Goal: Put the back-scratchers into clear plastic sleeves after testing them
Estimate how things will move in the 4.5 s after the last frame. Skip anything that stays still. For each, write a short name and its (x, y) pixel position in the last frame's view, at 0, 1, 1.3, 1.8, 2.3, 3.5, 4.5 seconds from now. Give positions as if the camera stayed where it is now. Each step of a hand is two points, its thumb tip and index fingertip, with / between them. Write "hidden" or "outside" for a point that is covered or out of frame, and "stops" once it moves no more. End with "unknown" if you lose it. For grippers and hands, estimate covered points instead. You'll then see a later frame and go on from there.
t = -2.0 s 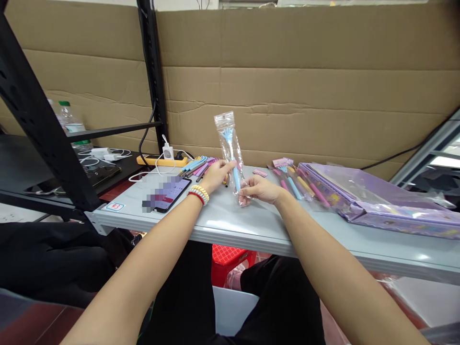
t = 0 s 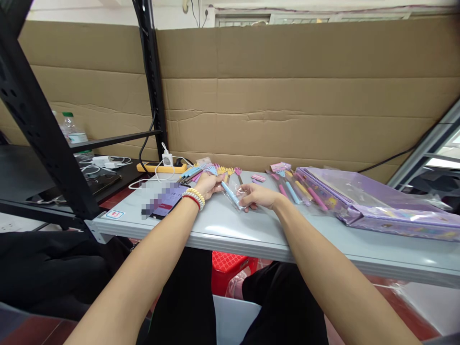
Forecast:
blue back-scratcher in clear sleeve: (221, 183) (231, 175) (233, 179) (234, 178) (235, 178) (223, 152) (253, 175)
left hand: (227, 176)/(223, 175) (242, 201)/(238, 195) (242, 199)/(237, 194) (243, 200)/(241, 191) (244, 193)/(237, 191) (223, 179)/(226, 172) (231, 182)/(234, 181)
right hand: (239, 207)/(237, 197) (240, 200)/(239, 193) (239, 199)/(240, 194) (237, 198)/(241, 197) (237, 196)/(242, 195) (245, 193)/(245, 193) (252, 168)/(257, 177)

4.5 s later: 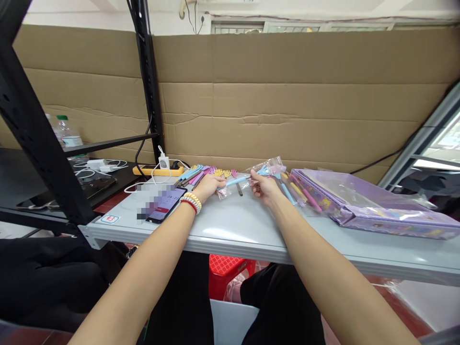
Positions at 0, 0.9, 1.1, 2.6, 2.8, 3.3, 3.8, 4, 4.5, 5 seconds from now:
blue back-scratcher in clear sleeve: (249, 177) (249, 179) (249, 180) (257, 175) (259, 174) (253, 170) (257, 166) (255, 165) (254, 164) (249, 162)
left hand: (227, 185)/(230, 184) (235, 187)/(229, 191) (234, 181)/(231, 189) (234, 186)/(238, 184) (235, 192)/(238, 188) (240, 191)/(237, 180) (239, 197)/(238, 194) (240, 198)/(237, 199) (240, 191)/(232, 179) (242, 198)/(236, 192)
right hand: (248, 170)/(253, 179) (249, 171)/(255, 177) (250, 173)/(255, 177) (257, 165)/(263, 172) (256, 164)/(262, 171) (234, 181)/(240, 178) (238, 184)/(246, 175) (236, 187)/(243, 176) (235, 185)/(240, 177) (234, 191)/(237, 180)

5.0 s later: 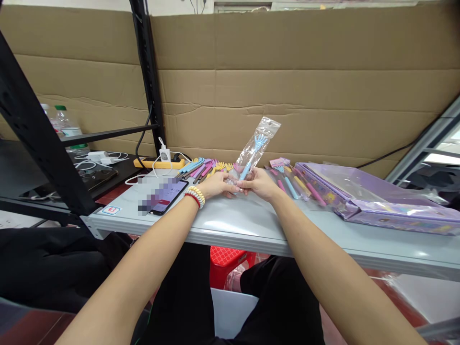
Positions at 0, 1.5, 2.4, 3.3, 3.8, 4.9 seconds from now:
blue back-scratcher in clear sleeve: (252, 154) (237, 160) (232, 156) (220, 149) (224, 150) (219, 146)
left hand: (244, 191)/(238, 185) (222, 183)/(223, 186) (219, 179)/(218, 179) (212, 174)/(211, 174) (215, 174)/(213, 176) (212, 172)/(213, 172)
right hand: (236, 184)/(239, 173) (242, 180)/(242, 178) (244, 187)/(244, 187) (240, 188)/(240, 190) (260, 183)/(257, 176) (245, 186)/(244, 181)

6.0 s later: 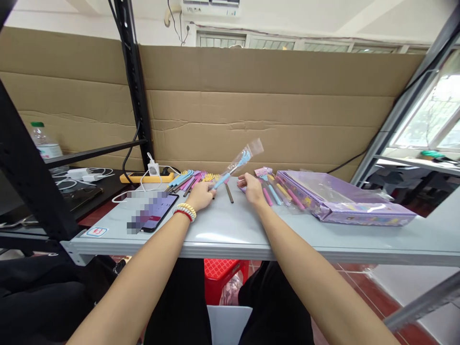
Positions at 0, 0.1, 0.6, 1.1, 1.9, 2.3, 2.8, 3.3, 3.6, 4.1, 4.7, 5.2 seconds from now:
blue back-scratcher in clear sleeve: (234, 168) (227, 163) (221, 160) (222, 152) (226, 157) (227, 160) (228, 160) (229, 161) (230, 162) (231, 163) (236, 166) (237, 168)
left hand: (214, 192)/(217, 191) (211, 188)/(213, 186) (206, 185)/(207, 186) (206, 182)/(209, 179) (208, 184)/(210, 183) (208, 185)/(210, 184) (209, 185)/(210, 184) (208, 186)/(211, 184) (208, 187)/(211, 185) (208, 187)/(212, 185) (212, 189)/(214, 190) (212, 190)/(214, 190)
right hand: (246, 174)/(237, 180) (245, 178)/(237, 182) (247, 185)/(245, 183) (249, 181)/(247, 180) (246, 184)/(245, 183) (249, 177)/(245, 177) (248, 178)/(246, 178) (245, 187)/(243, 186) (246, 178)/(245, 178) (241, 172)/(242, 174) (241, 174)/(241, 169) (235, 173)/(239, 169)

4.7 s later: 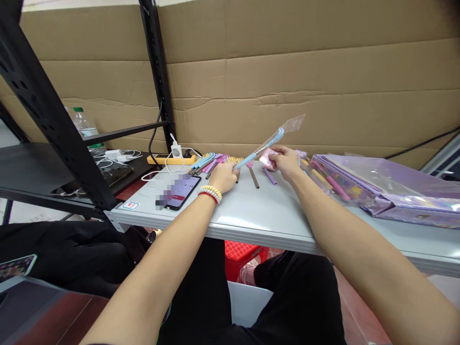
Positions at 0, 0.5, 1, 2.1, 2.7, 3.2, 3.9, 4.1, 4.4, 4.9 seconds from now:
blue back-scratcher in clear sleeve: (264, 147) (266, 149) (266, 148) (266, 149) (266, 151) (258, 150) (258, 153) (258, 152) (261, 154) (262, 155)
small pink label card: (267, 158) (265, 154) (270, 156) (281, 150) (286, 149) (282, 150) (274, 151) (274, 153) (282, 149) (281, 153)
right hand: (269, 156)/(269, 151) (263, 154)/(268, 151) (265, 152)/(271, 150) (273, 151)/(278, 147) (280, 145)/(283, 143) (276, 145)/(280, 148) (269, 153)/(272, 151) (267, 155)/(272, 151) (277, 150)/(280, 149) (274, 155)/(280, 150)

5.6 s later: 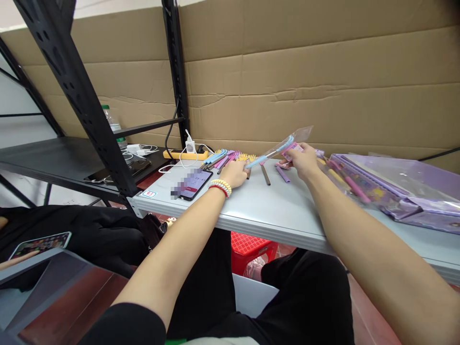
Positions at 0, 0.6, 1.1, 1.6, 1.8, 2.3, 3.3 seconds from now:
blue back-scratcher in clear sleeve: (275, 151) (276, 152) (274, 152) (261, 150) (261, 152) (261, 155) (272, 155)
small pink label card: (291, 150) (301, 148) (291, 155) (288, 154) (277, 158) (280, 158) (300, 143)
right hand: (282, 154)/(290, 149) (292, 147)/(293, 143) (290, 149)/(289, 150) (282, 158)/(288, 149) (273, 158)/(276, 158) (275, 163)/(277, 158) (298, 145)/(300, 149)

